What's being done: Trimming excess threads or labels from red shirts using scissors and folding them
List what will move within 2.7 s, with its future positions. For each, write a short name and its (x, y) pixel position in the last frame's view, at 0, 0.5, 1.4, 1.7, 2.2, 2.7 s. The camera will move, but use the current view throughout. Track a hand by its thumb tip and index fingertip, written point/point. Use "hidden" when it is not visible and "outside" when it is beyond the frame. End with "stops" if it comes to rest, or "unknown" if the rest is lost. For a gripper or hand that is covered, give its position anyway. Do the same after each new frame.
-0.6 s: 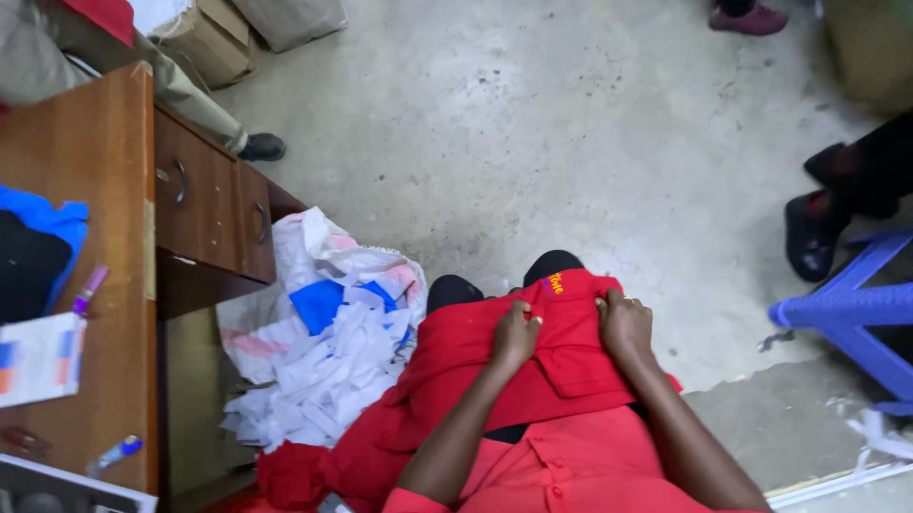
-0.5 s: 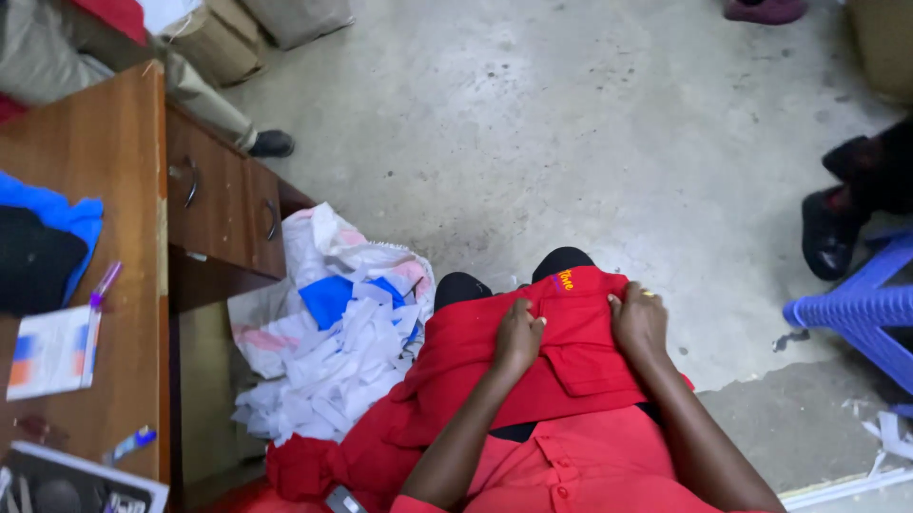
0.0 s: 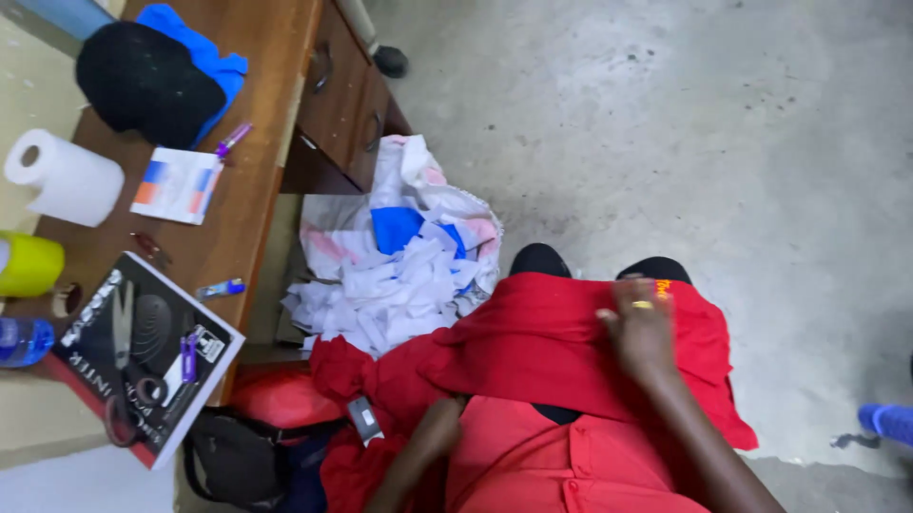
red shirt with yellow logo: (578, 349) (570, 342) (596, 344) (601, 351) (656, 362) (658, 371)
left hand: (468, 403)/(481, 396) (464, 347)/(472, 328) (525, 296)/(524, 268) (491, 308)/(483, 299) (573, 295)/(549, 261) (734, 366)/(721, 327)
right hand: (598, 313)/(615, 286) (486, 348)/(484, 330) (576, 321)/(588, 314) (577, 328)/(603, 293) (578, 355)/(566, 319) (705, 450)/(676, 461)

